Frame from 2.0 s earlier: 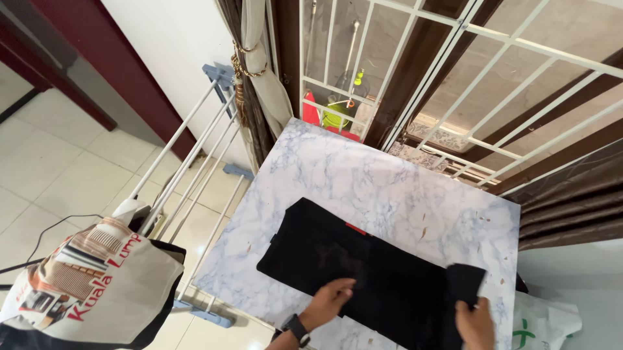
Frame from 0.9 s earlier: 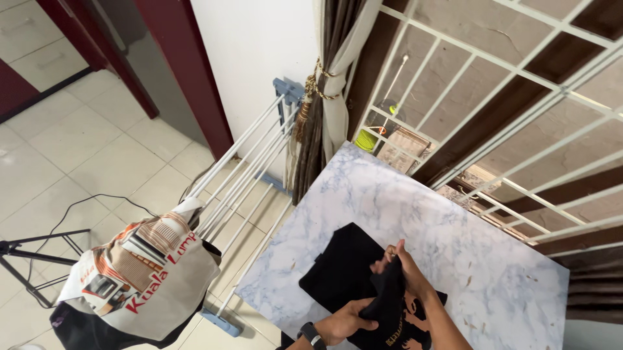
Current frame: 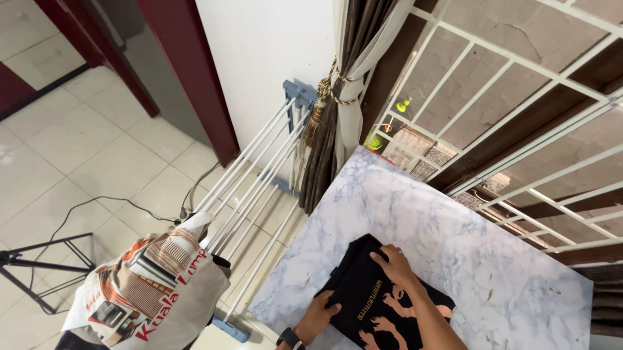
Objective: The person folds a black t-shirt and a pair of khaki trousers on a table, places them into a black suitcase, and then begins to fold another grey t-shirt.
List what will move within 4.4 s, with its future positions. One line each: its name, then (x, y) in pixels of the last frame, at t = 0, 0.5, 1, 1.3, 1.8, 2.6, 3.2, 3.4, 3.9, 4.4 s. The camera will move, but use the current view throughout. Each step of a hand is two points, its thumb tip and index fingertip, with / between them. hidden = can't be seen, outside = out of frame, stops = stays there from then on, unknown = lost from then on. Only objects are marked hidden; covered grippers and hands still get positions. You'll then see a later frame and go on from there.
black Pink Floyd t-shirt: (382, 303) (382, 305) (391, 306) (383, 306) (378, 314) (368, 324) (367, 325) (370, 312) (374, 294) (373, 295)
left hand: (340, 305)/(341, 297) (335, 301)/(329, 305) (339, 296)/(336, 286) (386, 301)/(387, 282) (372, 304)/(374, 282) (370, 287)/(371, 265) outside/(372, 330) (367, 331)/(372, 310) (347, 286)/(346, 262) (360, 321)/(363, 296)
right hand: (373, 249)/(378, 249) (371, 247)/(375, 249) (358, 277)/(372, 265) (386, 310)/(401, 295) (425, 337)/(434, 321) (396, 308)/(411, 293) (376, 342)/(389, 327) (378, 329)/(392, 313) (425, 331)/(441, 318) (378, 320)/(392, 304)

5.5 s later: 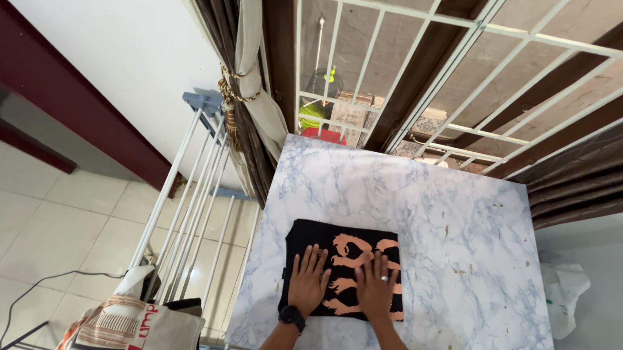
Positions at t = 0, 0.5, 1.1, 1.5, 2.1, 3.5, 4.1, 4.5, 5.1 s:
black Pink Floyd t-shirt: (341, 270) (340, 269) (342, 272) (344, 284) (341, 209) (332, 282) (334, 279) (330, 276) (326, 278)
left hand: (329, 270)/(323, 249) (342, 264)/(341, 246) (308, 235)/(309, 221) (308, 247)/(307, 240) (295, 248)/(304, 237) (340, 242)/(340, 229) (325, 291)/(325, 270) (294, 252)/(287, 238) (282, 235)/(281, 235)
right hand: (357, 270)/(368, 252) (346, 254)/(350, 237) (383, 240)/(384, 227) (381, 245)/(384, 242) (399, 257)/(400, 250) (370, 253)/(373, 242) (381, 282)/(388, 278) (372, 294)/(382, 290) (358, 234)/(360, 228)

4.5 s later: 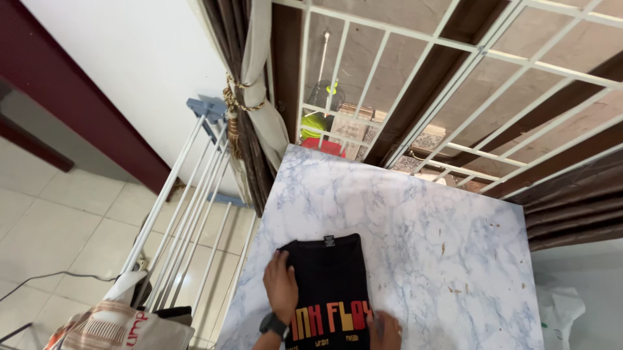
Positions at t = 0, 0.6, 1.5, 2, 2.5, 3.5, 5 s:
black Pink Floyd t-shirt: (326, 294) (322, 295) (326, 289) (321, 293) (337, 301) (346, 312) (318, 283)
left hand: (291, 267)/(285, 252) (279, 249)/(278, 249) (281, 252)/(280, 246) (276, 283)/(269, 279) (300, 305)/(292, 293) (305, 309)/(303, 306) (279, 273)/(280, 270)
right hand: (368, 314)/(377, 310) (355, 251)/(357, 246) (362, 248)/(359, 246) (358, 286)/(363, 284) (373, 301)/(373, 305) (384, 329)/(381, 321) (359, 279)/(355, 278)

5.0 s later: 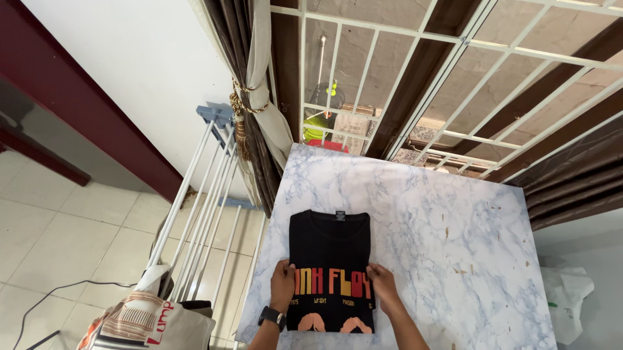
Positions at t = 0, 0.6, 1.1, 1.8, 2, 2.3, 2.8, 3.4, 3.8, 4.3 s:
left hand: (292, 264)/(293, 262) (294, 283)/(290, 275) (291, 307)/(290, 298) (293, 329)/(292, 313) (295, 330)/(292, 315) (295, 307)/(290, 301) (294, 292)/(291, 288) (292, 277)/(287, 267) (334, 306)/(327, 284) (321, 252)/(312, 233)
right hand: (369, 267)/(366, 266) (367, 283)/(366, 285) (371, 296)/(366, 297) (376, 304)/(373, 307) (374, 302)/(375, 302) (371, 281)/(371, 284) (369, 277)/(370, 278) (371, 278)/(376, 274) (345, 300)/(354, 281) (346, 297)/(353, 279)

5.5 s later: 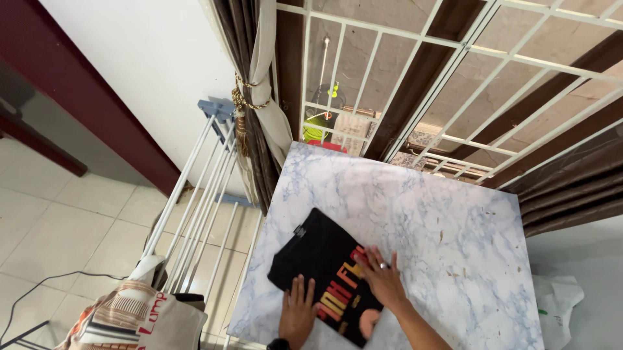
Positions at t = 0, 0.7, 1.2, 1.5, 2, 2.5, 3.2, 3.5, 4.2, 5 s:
black Pink Floyd t-shirt: (327, 276) (342, 284) (339, 299) (339, 295) (340, 296) (340, 298) (342, 301) (336, 291) (323, 294) (323, 292)
left hand: (319, 304)/(310, 280) (326, 299)/(321, 277) (322, 300)/(319, 282) (331, 271)/(326, 252) (325, 266)/(316, 248) (317, 272)/(305, 255) (329, 315)/(335, 295) (312, 289)/(329, 270) (326, 299)/(322, 279) (294, 249)/(285, 232)
right hand: (364, 274)/(358, 255) (363, 301)/(371, 282) (354, 303)/(359, 286) (341, 273)/(342, 254) (350, 285)/(358, 266) (373, 289)/(378, 271) (374, 300)/(384, 286) (368, 310)/(378, 302) (340, 312)/(343, 289) (343, 309)/(347, 288)

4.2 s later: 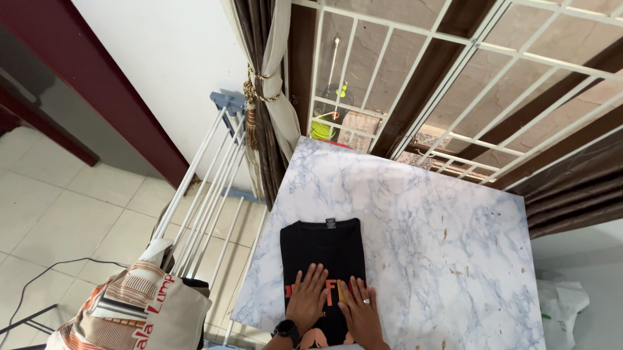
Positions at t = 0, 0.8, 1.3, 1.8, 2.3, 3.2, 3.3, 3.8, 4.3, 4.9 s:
left hand: (327, 289)/(323, 270) (297, 240)/(288, 224) (338, 284)/(335, 262) (321, 253)/(314, 233) (318, 270)/(314, 252) (318, 269)/(315, 251) (319, 269)/(314, 251) (318, 269)/(312, 249) (305, 236)/(297, 221) (311, 293)/(306, 274)
right hand: (341, 302)/(344, 280) (344, 299)/(348, 280) (345, 299)/(348, 279) (346, 301)/(350, 282) (337, 281)/(342, 260) (340, 246)/(346, 230) (346, 240)/(352, 225) (334, 284)/(340, 264) (335, 293)/(338, 276) (335, 292)/(339, 277)

